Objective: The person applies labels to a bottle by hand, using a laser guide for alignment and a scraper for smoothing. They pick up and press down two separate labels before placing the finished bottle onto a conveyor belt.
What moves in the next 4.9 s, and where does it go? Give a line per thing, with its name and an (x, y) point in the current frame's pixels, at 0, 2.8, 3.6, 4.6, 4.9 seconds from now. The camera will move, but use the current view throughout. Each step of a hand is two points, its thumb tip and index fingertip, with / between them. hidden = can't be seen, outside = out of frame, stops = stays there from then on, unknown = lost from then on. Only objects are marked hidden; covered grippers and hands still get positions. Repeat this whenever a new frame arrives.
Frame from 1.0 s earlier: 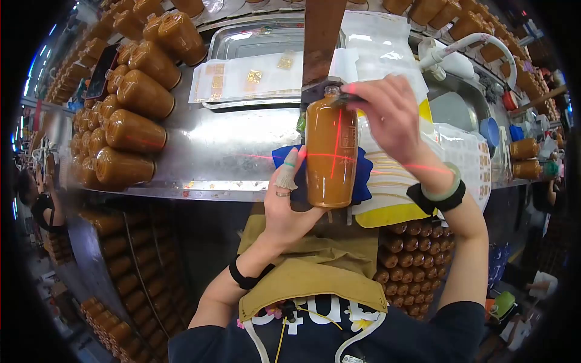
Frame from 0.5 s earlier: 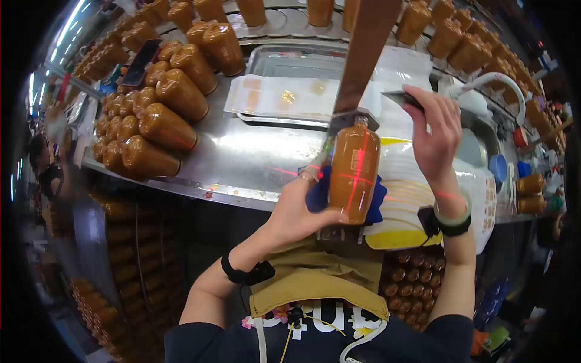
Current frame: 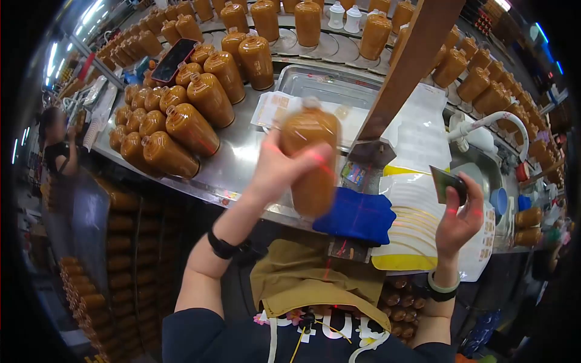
amber glass bottle: hidden (448, 209) (372, 218) (372, 207) (373, 203)
left hand: (325, 150)/(310, 120) (265, 150)/(236, 112) (378, 200)/(369, 183) (369, 191)/(366, 182) (367, 188)/(366, 170)
right hand: (449, 187)/(459, 175) (432, 236)/(451, 205) (393, 194)/(386, 180) (381, 202)/(396, 177) (380, 200)/(395, 173)

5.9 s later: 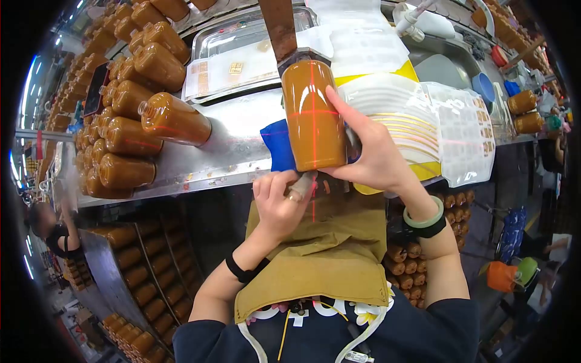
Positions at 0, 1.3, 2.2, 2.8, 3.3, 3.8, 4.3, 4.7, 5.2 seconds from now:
dark scraper card: hidden hidden (377, 88) hidden hidden hidden hidden hidden (372, 166)
thin gold strip label: hidden hidden hidden (369, 87) (320, 167) (324, 168) (324, 168) (321, 168) (326, 168)
blue cloth pad: (289, 145) (298, 163) (314, 159) stops
left hand: (307, 188)/(304, 188) (321, 192)/(324, 189) (319, 168)/(291, 119) (311, 166)/(288, 123) (316, 177)/(287, 124) (313, 166)/(287, 122) (314, 165)/(288, 123) (308, 168)/(284, 127) (310, 166)/(312, 167)
right hand: (326, 164)/(331, 86) (324, 165)/(331, 90) (368, 104)/(373, 83) (378, 95)/(379, 96) (335, 168)/(339, 167) (339, 164)/(346, 164) (338, 165)/(345, 165) (337, 165)/(347, 164) (345, 164)/(350, 163)

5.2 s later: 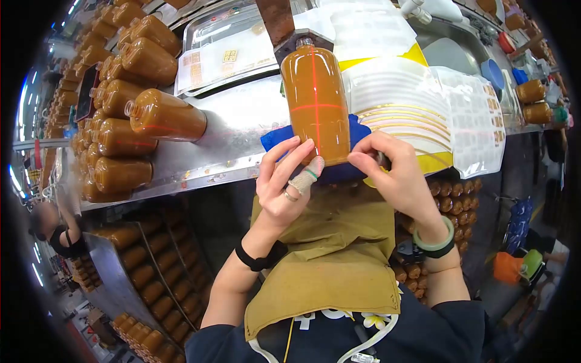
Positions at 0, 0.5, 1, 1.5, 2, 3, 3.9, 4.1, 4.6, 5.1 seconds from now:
left hand: (314, 160)/(316, 162) (314, 160)/(324, 159) (315, 162)/(325, 158) (309, 160)/(310, 158) (307, 159)/(304, 152) (319, 159)/(319, 155) (319, 164)/(322, 159) (315, 158)/(323, 156) (315, 162)/(328, 160) (316, 160)/(321, 158)

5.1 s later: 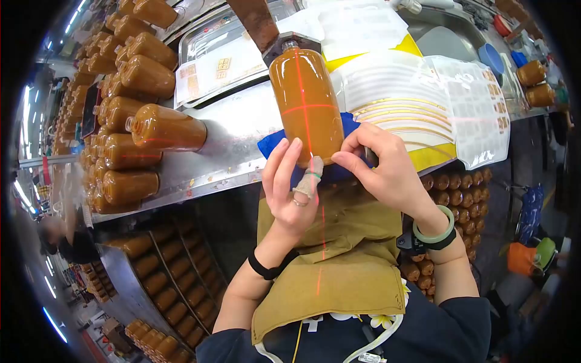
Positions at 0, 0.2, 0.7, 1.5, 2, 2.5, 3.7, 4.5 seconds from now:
dark scraper card: (369, 157) (379, 147) (362, 151) (365, 150) (372, 144) (356, 169) outside hidden
white cover sheet: (359, 27) (359, 27) (359, 27) (359, 27) (359, 27) (359, 27) (345, 8) outside
left hand: (309, 162)/(312, 159) (309, 161)/(313, 159) (305, 160)/(308, 153) (305, 160)/(303, 147) (333, 161)/(308, 141) (326, 152)/(289, 117) (331, 158)/(287, 117) (334, 160)/(286, 119)
right hand: (339, 157)/(350, 153) (349, 144)/(357, 142) (327, 159)/(343, 148) (335, 150)/(340, 150) (377, 136)/(371, 122) (353, 160)/(357, 145) outside (418, 22)/(416, 24)

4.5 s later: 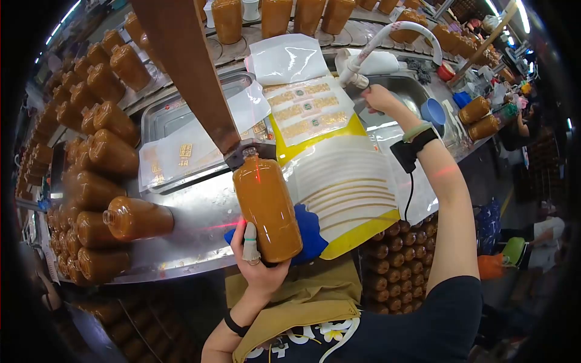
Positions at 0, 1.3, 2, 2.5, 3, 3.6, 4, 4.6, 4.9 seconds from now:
dark scraper card: hidden (363, 176) (337, 224) (323, 219) stops
gold label with green logo: (314, 123) (326, 194) (285, 230) stops
left hand: (293, 247)/(251, 223) (281, 255)/(241, 223) (256, 246)/(250, 223) (282, 256)/(246, 213) (255, 242)/(241, 214) stops
right hand: (364, 94)/(362, 96) (331, 178)/(341, 187) (309, 231)/(319, 232) (299, 225)/(298, 224) stops

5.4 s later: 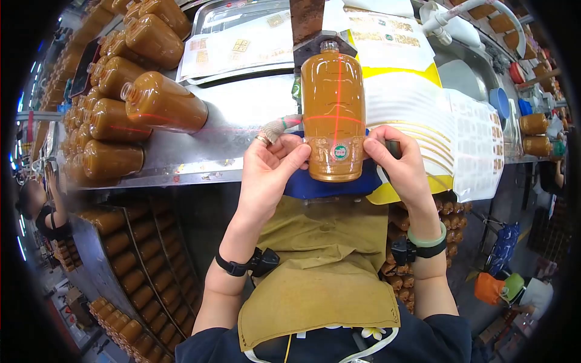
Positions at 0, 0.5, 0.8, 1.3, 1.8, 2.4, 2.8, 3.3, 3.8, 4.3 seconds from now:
dark scraper card: (392, 149) (401, 146) (400, 141) (380, 157) (390, 145) (381, 143) (383, 147) (387, 144) (378, 148) (399, 147)
left hand: (306, 149)/(296, 126) (308, 149)/(295, 129) (301, 148)/(285, 120) (341, 196)/(316, 141) (330, 173)/(309, 132) (328, 169)/(300, 120) (332, 167)/(301, 114) (322, 165)/(300, 114) (327, 182)/(320, 149) (332, 185)/(333, 159)
right hand: (365, 145)/(363, 145) (404, 137)/(401, 116) (404, 135)/(397, 121) (332, 182)/(371, 102) (356, 146)/(365, 111) (391, 136)/(392, 121) (388, 140)/(387, 125) (396, 132)/(389, 117) (390, 137)/(386, 114) (403, 135)/(409, 114)

